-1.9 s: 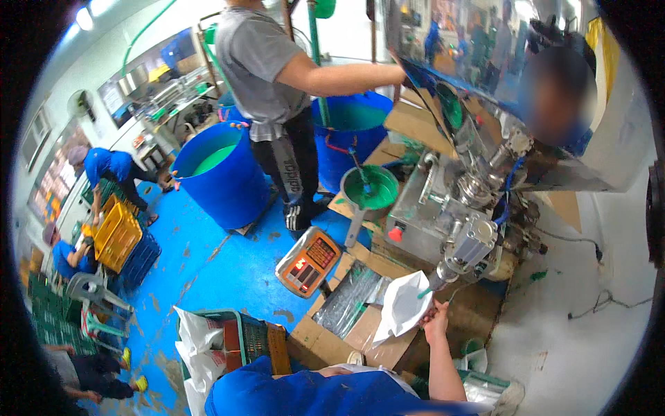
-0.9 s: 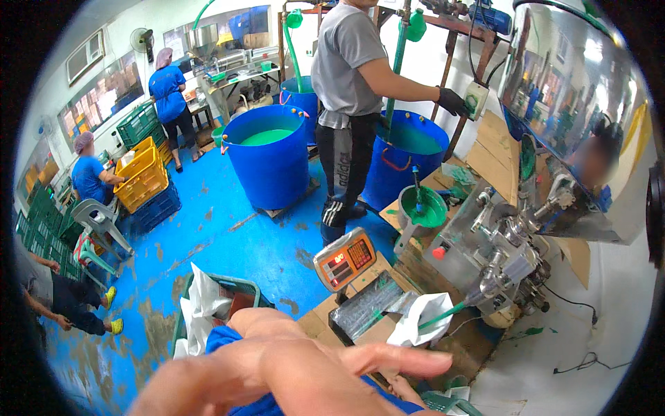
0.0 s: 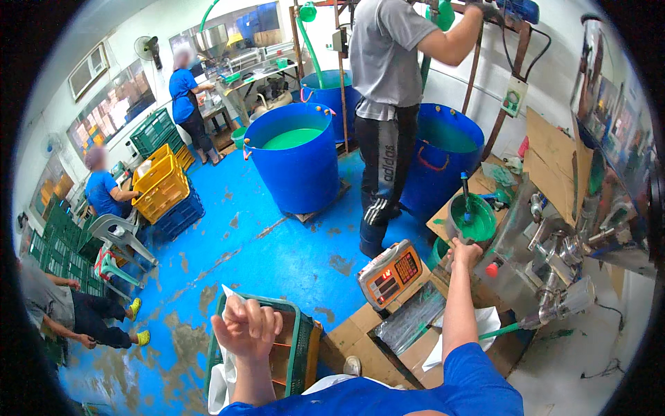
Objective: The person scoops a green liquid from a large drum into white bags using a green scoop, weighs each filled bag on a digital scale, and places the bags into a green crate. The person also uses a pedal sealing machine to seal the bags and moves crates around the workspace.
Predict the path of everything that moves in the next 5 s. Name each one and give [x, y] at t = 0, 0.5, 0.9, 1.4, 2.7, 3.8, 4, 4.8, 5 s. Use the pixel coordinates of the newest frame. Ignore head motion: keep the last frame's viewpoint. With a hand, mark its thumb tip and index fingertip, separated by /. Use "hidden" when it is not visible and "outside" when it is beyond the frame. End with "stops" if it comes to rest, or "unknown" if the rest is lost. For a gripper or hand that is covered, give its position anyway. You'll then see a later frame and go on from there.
gray dipper coated in green: [472, 220] [454, 251] [439, 343] [449, 372] [491, 378] [482, 348] [454, 284] [472, 222] [472, 222]
black-handled ladle: [467, 198] [467, 198] [389, 322] [391, 361] [428, 330] [432, 337] [414, 296] [462, 197] [462, 197]
left hand: [212, 317]/[242, 317] [381, 262]/[370, 250] [412, 345]/[411, 340] [399, 373]/[400, 375] [430, 332]/[431, 337] [436, 339]/[435, 339] [422, 319]/[405, 297] [349, 381]/[344, 380] [383, 349]/[380, 348]
right hand: [454, 237]/[465, 241] [444, 301]/[449, 305] [444, 383]/[449, 378] [447, 404]/[449, 398] outside [481, 397]/[493, 388] [458, 338]/[470, 331] [443, 405]/[445, 402] [484, 381]/[483, 384]

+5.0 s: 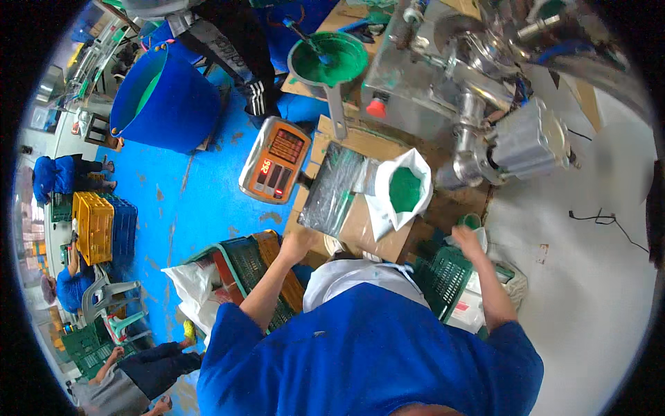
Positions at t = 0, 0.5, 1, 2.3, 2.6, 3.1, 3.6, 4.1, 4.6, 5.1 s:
white plastic bag: [401, 191] [401, 199] [307, 323] [249, 353] stops
white plastic bag: hidden hidden hidden [471, 319] [480, 311] [476, 294] [411, 268] [407, 190] [398, 183] [399, 187]
left hand: [314, 242]/[313, 240] [381, 202]/[374, 202] [289, 295]/[285, 282] [212, 341]/[207, 337] [229, 268]/[227, 261] [360, 282]/[358, 274] [374, 234]/[382, 238] [378, 157]/[372, 162] [403, 192]/[401, 179] [400, 243]/[394, 243]
right hand: [449, 234]/[451, 237] [406, 152]/[402, 156] [338, 223]/[340, 220] [291, 277]/[293, 275] [475, 276]/[471, 277] [480, 292]/[480, 300] [386, 237]/[375, 240] [430, 169]/[427, 181] [433, 173]/[434, 180] [439, 176]/[426, 178]

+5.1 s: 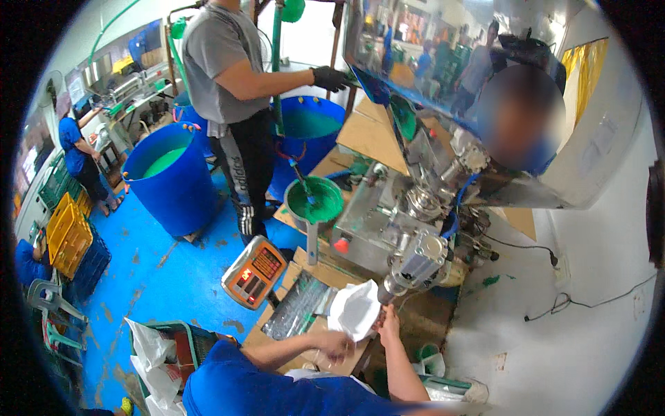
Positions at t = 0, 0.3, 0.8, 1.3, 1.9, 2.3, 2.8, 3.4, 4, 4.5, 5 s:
gray dipper coated in green: [314, 202] [314, 202] [314, 202] [314, 202] [318, 203] [286, 246] [297, 336] [332, 351] [336, 364] [343, 352] [383, 368]
black-handled ladle: [302, 182] [302, 182] [302, 182] [302, 182] [302, 182] [302, 182] [282, 349] [292, 367] [293, 370] [301, 359] [314, 311]
left hand: [351, 356]/[346, 356] [326, 386]/[327, 386] [265, 370]/[258, 368] [276, 387]/[275, 385] [235, 380]/[236, 384] [223, 271]/[219, 264] [273, 372]/[277, 364] [268, 378]/[271, 379] [264, 377]/[265, 379] [272, 368]/[276, 369] [297, 319]/[297, 320]
right hand: [391, 304]/[380, 307] [397, 304]/[382, 306] [382, 332]/[373, 335] [357, 392]/[358, 387] [306, 242]/[316, 244] [299, 309]/[305, 310] [336, 393]/[342, 382] [357, 404]/[366, 399] [357, 411]/[364, 407] [360, 402]/[368, 401] outside

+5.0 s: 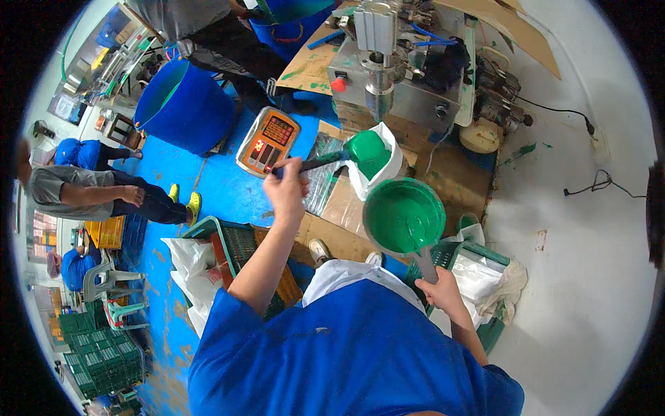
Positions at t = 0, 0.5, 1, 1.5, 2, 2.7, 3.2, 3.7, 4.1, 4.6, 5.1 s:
gray dipper coated in green: [404, 217] [434, 214] [362, 171] [286, 83] [309, 59] stops
black-handled ladle: [324, 160] [364, 183] [330, 193] [292, 46] stops
white plastic bag: [376, 162] [376, 162] [376, 162] [376, 162] [378, 166] [348, 189] [189, 285] [233, 290] [230, 313] stops
left hand: [295, 160]/[296, 162] [359, 198]/[365, 187] [282, 194]/[284, 192] [230, 154]/[224, 146] [332, 186]/[333, 189] [323, 202]/[324, 199] [205, 309]/[202, 301] [240, 305]/[239, 306] [191, 291]/[188, 291] [303, 246]/[301, 243] [363, 247]/[359, 243]
right hand: [418, 282]/[425, 284] [435, 274]/[442, 279] [401, 240]/[410, 242] [299, 124]/[305, 130] [407, 148]/[408, 149] [376, 170]/[381, 164] [188, 239]/[188, 232] [222, 269]/[221, 263] [287, 215]/[290, 208] [462, 302]/[450, 313] [450, 327]/[449, 319]

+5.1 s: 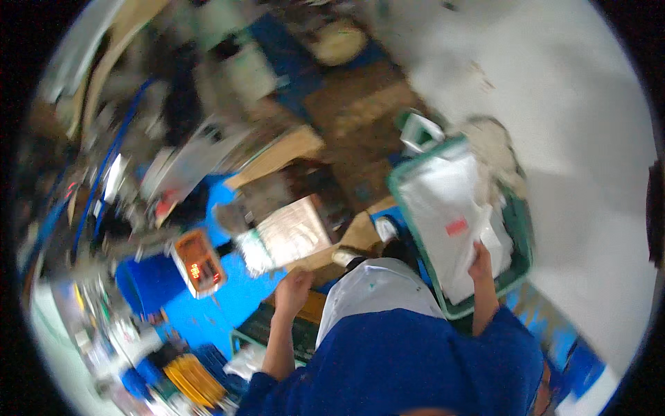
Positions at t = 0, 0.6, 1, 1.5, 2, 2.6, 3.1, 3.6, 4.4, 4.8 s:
gray dipper coated in green: [144, 200] [144, 200] [144, 200] [144, 200] [144, 200] [144, 200] [144, 200] [144, 200] [171, 271] [193, 281]
black-handled ladle: [130, 205] [130, 205] [130, 205] [130, 205] [130, 205] [130, 205] [130, 205] [130, 205] [184, 264] [207, 311]
white plastic bag: [449, 218] [241, 249] [249, 218] [243, 213] stops
left hand: [310, 277]/[307, 274] [238, 231]/[250, 231] [230, 204]/[234, 211] [272, 204]/[271, 188] [269, 276]/[271, 272] [284, 302]/[283, 304] [330, 267]/[326, 256] [262, 300]/[262, 297] [158, 291]/[161, 284] [205, 330]/[202, 330]
right hand: [471, 243]/[465, 234] [258, 214]/[272, 218] [277, 165]/[290, 171] [265, 176]/[271, 178] [261, 175]/[261, 183] [502, 180]/[508, 170] [402, 247]/[388, 244] [230, 262]/[233, 250] [215, 286]/[223, 282] [248, 299]/[259, 294]

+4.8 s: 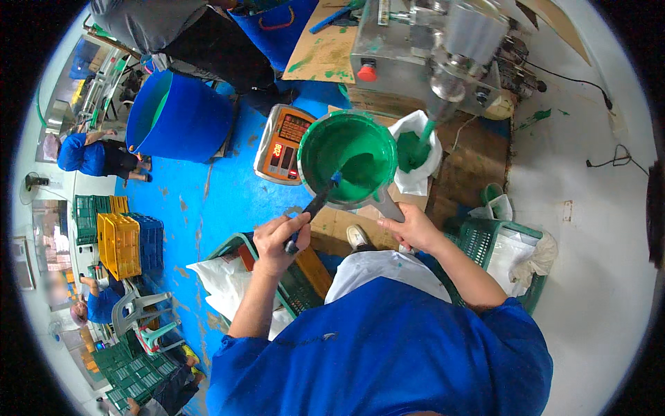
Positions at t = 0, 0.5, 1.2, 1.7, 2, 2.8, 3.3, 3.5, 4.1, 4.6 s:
gray dipper coated in green: [347, 160] [395, 206] [413, 218] [413, 189] [464, 213] [451, 183] [299, 64] [317, 50] stops
black-handled ladle: [320, 201] [350, 228] [370, 237] [358, 197] [355, 154] [365, 174] [293, 38] stops
white plastic bag: [416, 152] [416, 152] [416, 152] [416, 152] [416, 152] [416, 152] [416, 152] [416, 152] [412, 154] [306, 228]
left hand: [303, 220]/[303, 216] [314, 237]/[320, 240] [343, 247]/[349, 249] [322, 217]/[331, 218] [340, 165]/[345, 170] [322, 191]/[331, 194] [260, 187]/[265, 186] [302, 187]/[307, 189] [393, 176]/[387, 170] [283, 234]/[281, 227]
right hand: [379, 223]/[390, 227] [420, 261]/[429, 264] [434, 271]/[441, 272] [436, 253]/[442, 255] [470, 272]/[474, 274] [469, 248]/[475, 251] [307, 105]/[316, 119] [344, 99]/[341, 101] [422, 123]/[421, 126] [314, 168]/[319, 163]

